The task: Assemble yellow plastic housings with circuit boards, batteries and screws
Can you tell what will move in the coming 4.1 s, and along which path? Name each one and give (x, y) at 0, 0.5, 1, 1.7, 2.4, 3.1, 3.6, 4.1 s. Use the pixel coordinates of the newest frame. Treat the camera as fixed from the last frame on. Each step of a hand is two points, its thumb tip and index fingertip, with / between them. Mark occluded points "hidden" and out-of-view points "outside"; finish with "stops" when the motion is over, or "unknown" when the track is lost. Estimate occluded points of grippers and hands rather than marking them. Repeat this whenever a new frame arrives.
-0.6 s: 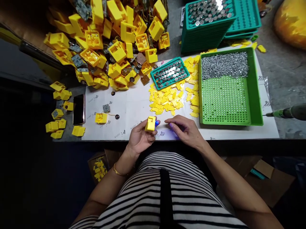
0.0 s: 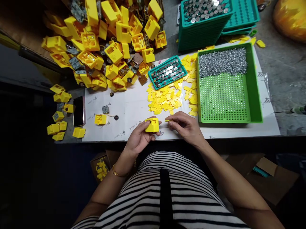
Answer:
yellow plastic housing: (152, 125) (154, 126) (157, 125) (157, 125) (156, 126) (157, 132) (163, 134) (179, 133)
small yellow battery cover: (167, 120) (164, 122) (160, 121) (157, 121) (155, 123) (156, 129) (161, 131) (178, 130)
electric screwdriver: (298, 111) (298, 111) (298, 111) (298, 111) (298, 111) (298, 111) (298, 111) outside
left hand: (150, 120)/(155, 118) (157, 125)/(156, 119) (157, 126)/(156, 117) (158, 127)/(156, 117) (157, 126)/(158, 119) (157, 127)/(161, 125) (165, 128)/(166, 128) (182, 126)/(183, 127)
right hand: (168, 122)/(167, 119) (166, 122)/(166, 119) (162, 121)/(166, 119) (157, 122)/(161, 121) (159, 123)/(157, 123) (163, 128)/(162, 124) (169, 131)/(165, 128) outside

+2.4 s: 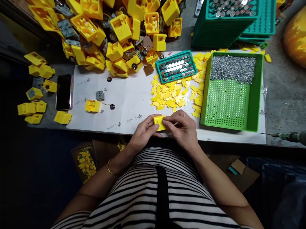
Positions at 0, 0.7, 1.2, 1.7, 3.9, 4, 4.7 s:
yellow plastic housing: (160, 123) (161, 129) (165, 132) (182, 133) (201, 139) stops
small yellow battery cover: (159, 120) (160, 127) (164, 129) (181, 130) hidden hidden hidden
electric screwdriver: (294, 137) (294, 137) (294, 137) outside outside outside outside
left hand: (161, 123)/(162, 116) (162, 124)/(164, 122) (169, 126)/(169, 126) (187, 127)/(185, 128) (211, 134)/(204, 133) (211, 134)/(204, 134) (212, 135)/(204, 136)
right hand: (164, 121)/(162, 120) (168, 127)/(167, 121) (173, 130)/(169, 126) outside (302, 159)/(277, 132) (299, 156)/(274, 131) (262, 162)/(271, 151)

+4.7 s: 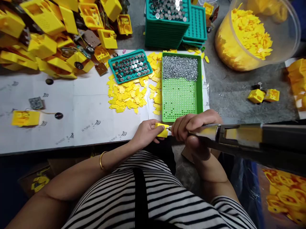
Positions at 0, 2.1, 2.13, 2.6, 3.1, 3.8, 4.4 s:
yellow plastic housing: (162, 130) (122, 151) (114, 153) hidden hidden hidden hidden
electric screwdriver: (241, 140) hidden (228, 157) (166, 121) stops
yellow plastic housing: (26, 118) (26, 118) (26, 118) (26, 118) (23, 111) (53, 124) (61, 128)
small circuit board: (36, 103) (36, 103) (36, 103) (36, 103) (36, 103) (53, 108) (51, 114)
round black wired buzzer: (59, 116) (59, 116) (59, 116) (59, 116) (59, 116) (74, 112) (86, 109)
left hand: (169, 126)/(164, 128) (124, 148)/(130, 145) (117, 148)/(123, 146) (60, 144)/(63, 142) (42, 112)/(25, 95) (72, 125)/(62, 116) (69, 126)/(78, 120)
right hand: (182, 144)/(189, 133) (189, 138)/(195, 117) (189, 131)/(199, 107) unknown

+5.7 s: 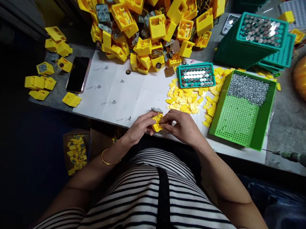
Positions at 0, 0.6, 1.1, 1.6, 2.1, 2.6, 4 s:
yellow plastic housing: (157, 123) (159, 123) (159, 126) (157, 126) (159, 132) (159, 126) (164, 127)
small circuit board: (156, 111) (163, 114) (169, 117) (177, 119) (174, 119) (174, 127) (165, 143)
round black wired buzzer: hidden (162, 126) (161, 130) (160, 133) (160, 136) (161, 128) (167, 129)
left hand: (158, 120)/(163, 115) (158, 124)/(163, 116) (167, 130)/(166, 119) (163, 126)/(162, 121) (165, 128)/(166, 126) (158, 120)/(164, 117) (164, 127)/(168, 119)
right hand: (162, 124)/(160, 124) (161, 127)/(167, 125) (172, 127)/(173, 110) (177, 122)/(174, 118) (175, 123)/(174, 111) (174, 127)/(170, 125) (171, 144)/(163, 142)

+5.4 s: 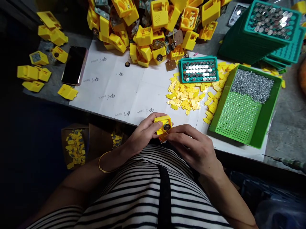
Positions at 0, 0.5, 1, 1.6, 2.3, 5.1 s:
electric screwdriver: (294, 163) (294, 163) (294, 163) (294, 163) outside hidden
yellow plastic housing: (164, 125) (165, 126) (165, 128) (167, 130) (191, 132) (219, 151)
small circuit board: (164, 137) (163, 135) (164, 134) (166, 131) (191, 133) (219, 151)
left hand: (163, 122)/(167, 117) (166, 128)/(170, 118) (162, 130)/(169, 121) (169, 129)/(173, 122) (194, 132)/(196, 128) (223, 153)/(225, 155)
right hand: (173, 141)/(164, 139) (173, 140)/(164, 133) (171, 133)/(170, 131) (171, 127)/(170, 126) outside unknown

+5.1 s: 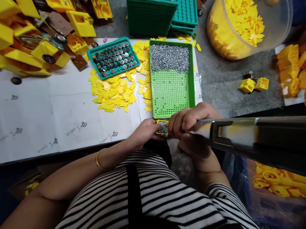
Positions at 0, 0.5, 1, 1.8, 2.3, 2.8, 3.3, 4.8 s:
electric screwdriver: hidden (249, 120) (250, 103) stops
yellow plastic housing: (163, 128) (146, 127) (127, 125) (93, 113) (96, 112) (92, 106) (87, 100) (99, 105)
small circuit board: (163, 128) (146, 128) hidden hidden hidden hidden hidden hidden
silver button cell battery: hidden hidden hidden hidden (118, 59) (107, 63) (95, 98) hidden
left hand: (166, 128)/(167, 129) (139, 115)/(152, 117) (129, 134)/(125, 115) (90, 110)/(97, 103) (93, 108)/(103, 102) (82, 99)/(97, 96) (78, 96)/(92, 92) (94, 100)/(100, 95)

